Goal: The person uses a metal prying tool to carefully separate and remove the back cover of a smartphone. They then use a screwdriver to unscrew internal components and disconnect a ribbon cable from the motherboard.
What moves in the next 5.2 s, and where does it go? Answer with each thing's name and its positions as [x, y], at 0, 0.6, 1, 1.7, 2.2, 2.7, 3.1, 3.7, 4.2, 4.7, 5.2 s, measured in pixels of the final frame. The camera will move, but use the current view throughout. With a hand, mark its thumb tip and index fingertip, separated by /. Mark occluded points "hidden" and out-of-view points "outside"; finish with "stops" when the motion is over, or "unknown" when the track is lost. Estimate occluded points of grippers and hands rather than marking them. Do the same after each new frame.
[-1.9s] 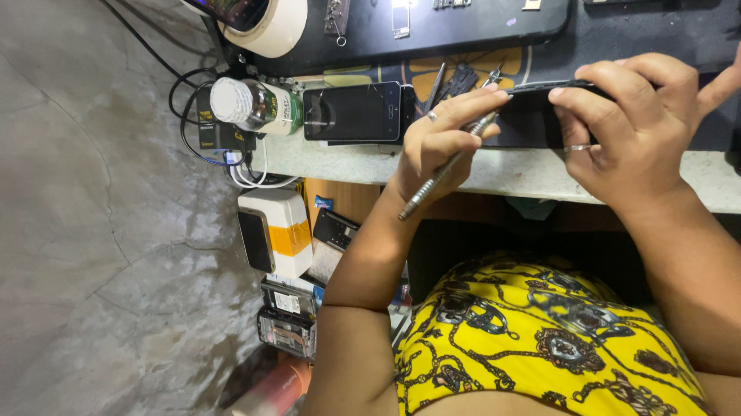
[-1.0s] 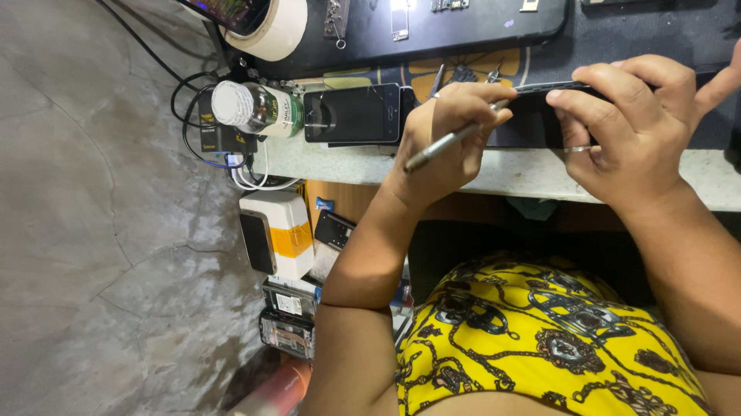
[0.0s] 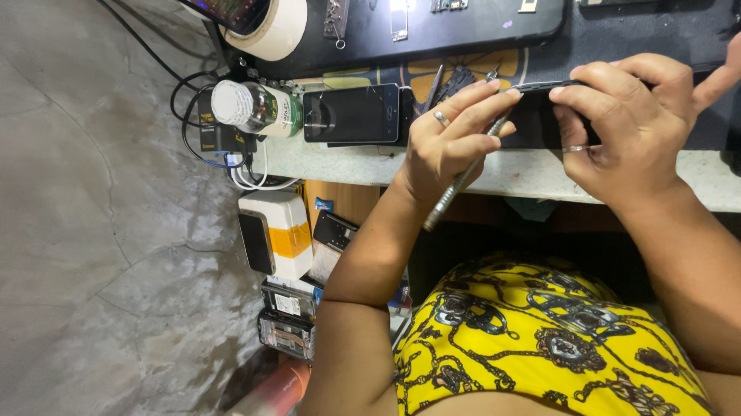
black smartphone under repair: [546, 101] [548, 103] [551, 103] [551, 98] [555, 99] [552, 101] [547, 98] [548, 98] [548, 99] [530, 115] [532, 118]
silver metal prying tool: [465, 173] [466, 140] [456, 110] [451, 162] [463, 151] [459, 93] [457, 96] [456, 117] [458, 118] [407, 117] [403, 84]
left hand: [515, 123]/[484, 132] [511, 113]/[494, 108] [514, 101]/[488, 93] [512, 119]/[480, 122] [521, 118]/[496, 110] [518, 96]/[491, 85] [516, 97]/[488, 87] [516, 109]/[491, 100] [516, 112]/[492, 103] [471, 113]/[444, 101] [380, 132]/[378, 98]
right hand: [573, 117]/[559, 103] [575, 114]/[563, 101] [573, 113]/[563, 104] [585, 117]/[569, 97] [588, 113]/[570, 96] [584, 118]/[567, 103] [586, 128]/[564, 116] [571, 145]/[556, 127] [575, 148]/[555, 125] [582, 143]/[559, 124] [594, 149]/[559, 125]

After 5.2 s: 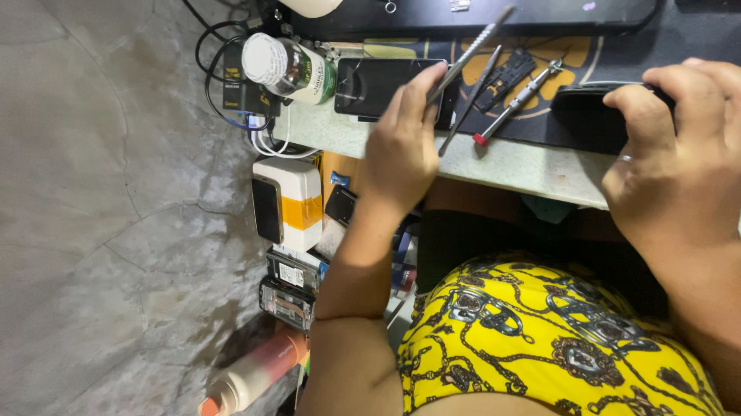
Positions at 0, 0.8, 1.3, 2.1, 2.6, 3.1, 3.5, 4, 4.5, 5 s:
black smartphone under repair: [596, 113] [589, 123] [587, 126] [580, 120] [588, 123] [584, 119] [590, 121] stops
silver metal prying tool: [465, 58] [504, 91] [496, 86] [516, 67] [681, 39] [442, 112] [469, 145] [478, 143] [482, 144] [485, 151]
dark metal tweezers: [470, 101] [470, 101] [477, 84] [506, 87] [663, 68] hidden hidden hidden hidden hidden
left hand: [428, 109]/[436, 70] [463, 141]/[481, 105] [474, 107]/[460, 113] [496, 100]/[489, 108] [637, 59]/[613, 53] [493, 113]/[526, 90] [533, 131]/[540, 101] [543, 137]/[544, 118] [544, 136]/[545, 117] [549, 136]/[550, 117]
right hand: [659, 155]/[629, 124] [649, 168]/[615, 137] [642, 165]/[615, 135] [634, 152]/[610, 129] [620, 140]/[609, 126] [646, 155]/[616, 135] [656, 165]/[626, 136] [653, 165]/[620, 144] stops

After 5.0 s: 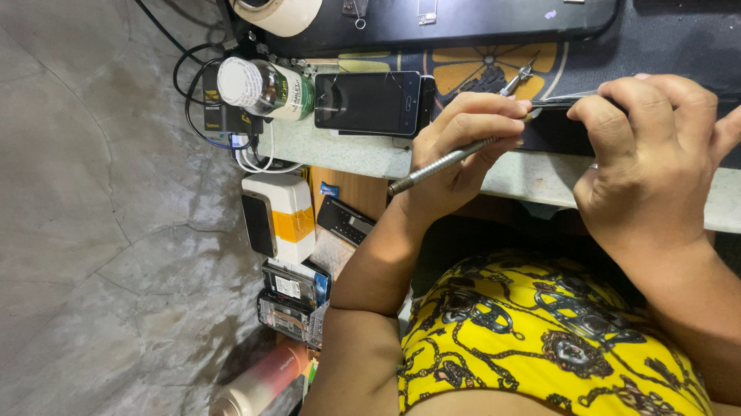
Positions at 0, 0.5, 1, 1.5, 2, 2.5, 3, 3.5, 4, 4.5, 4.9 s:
silver metal prying tool: [459, 155] [455, 142] [448, 124] [459, 131] [445, 110] [448, 94] [436, 119] [461, 140] [472, 171] [483, 190] [480, 188]
left hand: [519, 137]/[518, 119] [516, 134]/[514, 115] [511, 128]/[509, 116] [521, 133]/[520, 116] [509, 116]/[507, 108] [512, 108]/[508, 101] [486, 124]/[467, 104] [508, 132]/[489, 119] [515, 143]/[502, 136] [521, 148]/[506, 152] [519, 145]/[507, 146]

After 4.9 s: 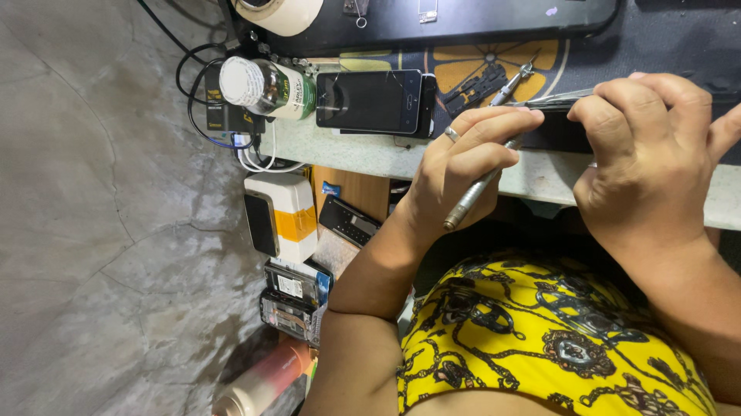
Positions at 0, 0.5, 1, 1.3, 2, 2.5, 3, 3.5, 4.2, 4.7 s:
black smartphone under repair: [563, 121] [561, 120] [561, 119] [559, 119] [563, 116] [561, 116] [562, 118] [563, 119] [585, 120] [561, 121]
silver metal prying tool: [477, 187] [465, 95] [467, 60] [466, 58] [466, 71] [466, 82] [466, 86] [468, 88] [475, 107] [474, 96]
left hand: [516, 145]/[503, 145] [510, 110]/[490, 80] [508, 96]/[488, 63] [507, 98]/[487, 62] [510, 108]/[490, 74] [506, 114]/[484, 83] [506, 113]/[483, 87] [507, 118]/[488, 90] [512, 122]/[492, 96] [512, 121]/[493, 98]
right hand: [626, 153]/[593, 136] [625, 153]/[593, 138] [628, 159]/[596, 136] [626, 166]/[594, 135] [612, 167]/[580, 139] [602, 161]/[571, 140] [611, 163]/[571, 137] [606, 165]/[571, 140] [632, 136]/[644, 124] [580, 137]/[577, 134]

